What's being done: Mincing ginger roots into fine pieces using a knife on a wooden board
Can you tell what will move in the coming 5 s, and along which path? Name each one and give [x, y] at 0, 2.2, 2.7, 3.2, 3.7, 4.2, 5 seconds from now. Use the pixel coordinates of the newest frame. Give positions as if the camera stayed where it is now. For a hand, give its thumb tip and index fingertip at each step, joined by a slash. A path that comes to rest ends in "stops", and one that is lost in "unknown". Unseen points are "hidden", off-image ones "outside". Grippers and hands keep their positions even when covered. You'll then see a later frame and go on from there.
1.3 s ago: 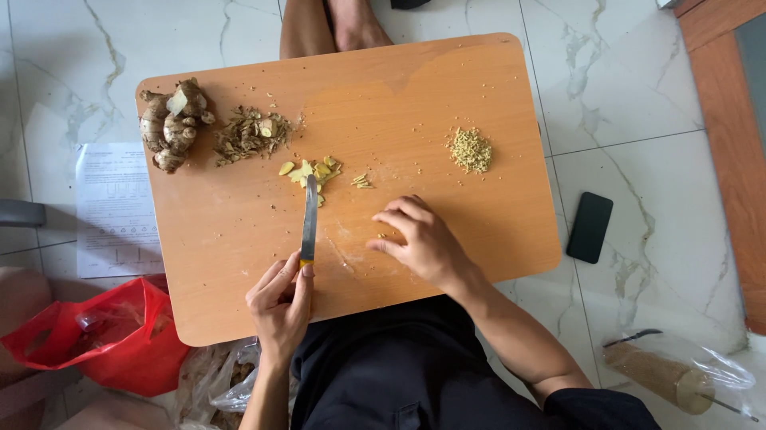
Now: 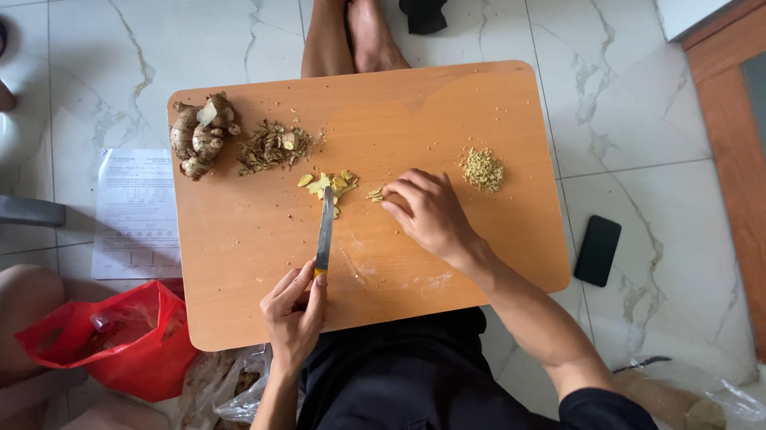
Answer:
yellow-handled knife: [323, 248] hidden [293, 355] [374, 256] [382, 256] [384, 257] [388, 257]
thin ginger strip: [381, 196] [433, 210] [419, 226] [405, 226] stops
right hand: [386, 205]/[388, 193] [431, 214]/[432, 210] [419, 230]/[424, 228] [408, 231]/[412, 227] stops

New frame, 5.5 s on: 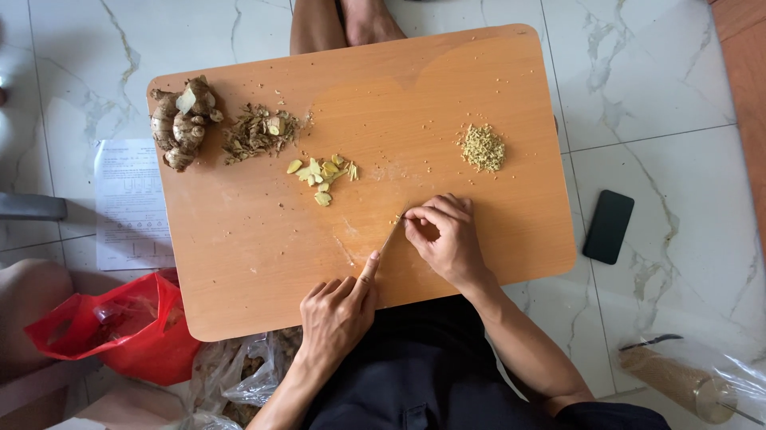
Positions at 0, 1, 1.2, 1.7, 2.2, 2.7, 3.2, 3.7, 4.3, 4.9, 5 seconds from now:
yellow-handled knife: [381, 252] [382, 249] [384, 247] [385, 245] [384, 248] [380, 245] [326, 254] [319, 252] [374, 253] [389, 243] [389, 241]
thin ginger strip: hidden hidden hidden hidden hidden hidden [346, 180] [349, 179] [400, 223] [406, 218] [406, 218]
left hand: [368, 278]/[373, 249] [372, 273]/[385, 248] [373, 271]/[386, 247] [374, 268]/[389, 243] [372, 274]/[387, 249] [368, 272]/[380, 249] [327, 286]/[317, 262] [321, 282]/[312, 257] [363, 276]/[372, 252] [379, 269]/[382, 242] [379, 265]/[384, 240]
right hand: [406, 223]/[407, 220] [403, 222]/[406, 223] [403, 221]/[406, 220] [405, 220]/[407, 221] [406, 220]/[410, 223] [408, 217]/[406, 219] [351, 173]/[353, 171] [356, 180]/[362, 175] [403, 229]/[407, 228] stops

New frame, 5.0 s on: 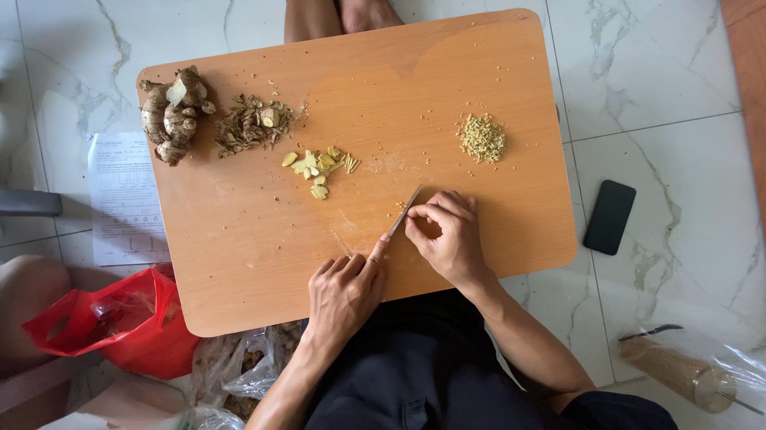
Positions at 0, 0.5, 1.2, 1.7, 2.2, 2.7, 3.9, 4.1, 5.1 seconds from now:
yellow-handled knife: [389, 235] [381, 247] [378, 250] [381, 249] [374, 253] [375, 243] [381, 248] [372, 250] [348, 246]
left hand: [379, 259]/[383, 233] [371, 273]/[376, 247] [366, 276]/[377, 251] [368, 276]/[380, 251] [361, 282]/[368, 253] [365, 275]/[369, 242] [370, 281]/[372, 244] [362, 281]/[365, 251] [345, 274]/[346, 246]
right hand: [407, 220]/[411, 219] [408, 220]/[413, 219] [408, 217]/[411, 219] [408, 219]/[411, 221] [407, 221]/[409, 220] [403, 216]/[411, 217] [401, 218]/[407, 218] [404, 212]/[408, 211] [477, 161]/[475, 141]

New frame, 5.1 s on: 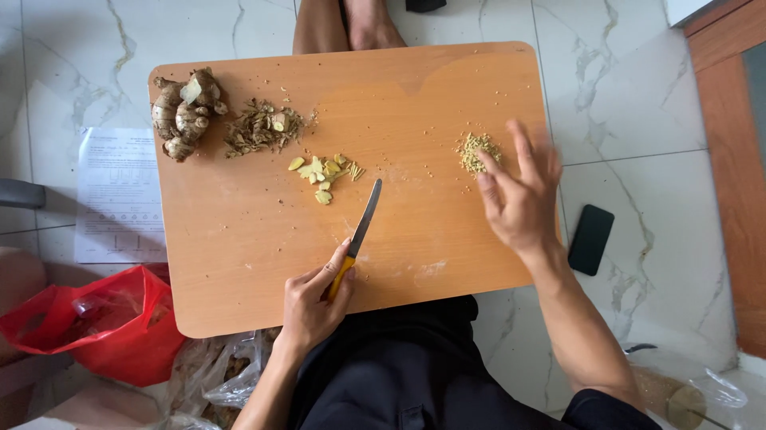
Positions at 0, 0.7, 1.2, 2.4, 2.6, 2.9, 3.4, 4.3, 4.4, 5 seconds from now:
yellow-handled knife: [354, 245] [356, 242] [354, 244] [320, 239] [334, 243] [368, 254] [380, 252] [384, 252] [385, 249] [381, 255]
thin ginger strip: hidden hidden hidden [360, 181] [392, 200] [403, 228] [404, 223] stops
left hand: [349, 273]/[352, 245] [349, 275]/[352, 242] [347, 275]/[350, 243] [320, 273]/[319, 249] [333, 274]/[328, 247] [356, 274]/[363, 251] [365, 276]/[371, 254] [370, 274]/[376, 252] [371, 273]/[377, 249] [366, 281]/[373, 255]
right hand: [477, 173]/[474, 156] [507, 144]/[504, 143] [503, 149]/[506, 150] [368, 179]/[369, 177] [391, 206]/[397, 203] [410, 232]/[416, 227] stops

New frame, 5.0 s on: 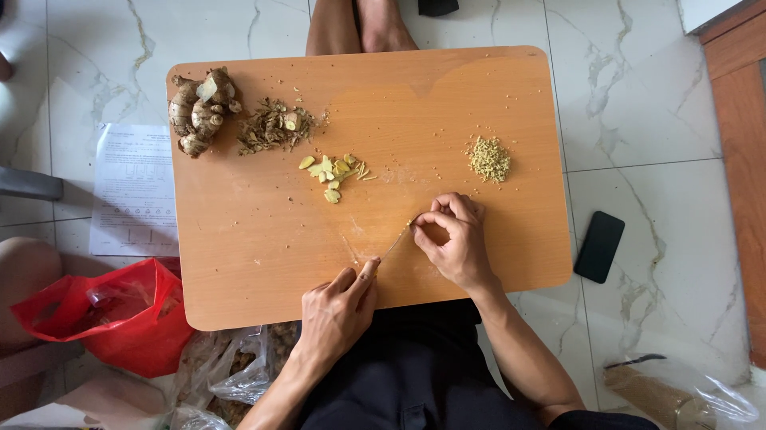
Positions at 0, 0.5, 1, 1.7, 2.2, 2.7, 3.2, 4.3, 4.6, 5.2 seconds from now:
left hand: [367, 281]/[374, 256] [375, 272]/[379, 250] [379, 271]/[383, 249] [377, 272]/[386, 252] [381, 270]/[388, 249] [380, 274]/[387, 253] [386, 263]/[393, 241] [380, 273]/[389, 252] stops

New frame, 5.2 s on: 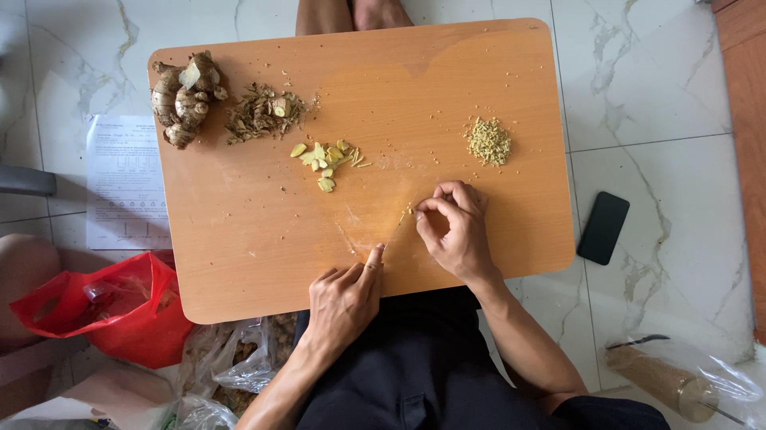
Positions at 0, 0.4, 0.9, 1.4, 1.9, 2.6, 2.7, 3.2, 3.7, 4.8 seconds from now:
yellow-handled knife: [384, 245] [387, 244] [394, 238] [390, 243] [389, 232] [379, 229] [381, 229] [387, 234] [393, 238] [371, 224]
left hand: [376, 267]/[384, 243] [378, 266]/[387, 242] [383, 258]/[392, 235] [381, 265]/[389, 241] [371, 256]/[384, 234] [361, 251]/[375, 234] [361, 252]/[377, 235] [364, 254]/[382, 239] [368, 257]/[388, 244] [362, 255]/[360, 231]
right hand: [418, 214]/[421, 214] [414, 214]/[419, 213] [415, 215]/[419, 213] [416, 212]/[420, 212] [428, 203]/[429, 203] [448, 172]/[452, 179] [492, 144]/[490, 149] [427, 197]/[432, 177] [430, 196]/[430, 195] [453, 187]/[456, 149]

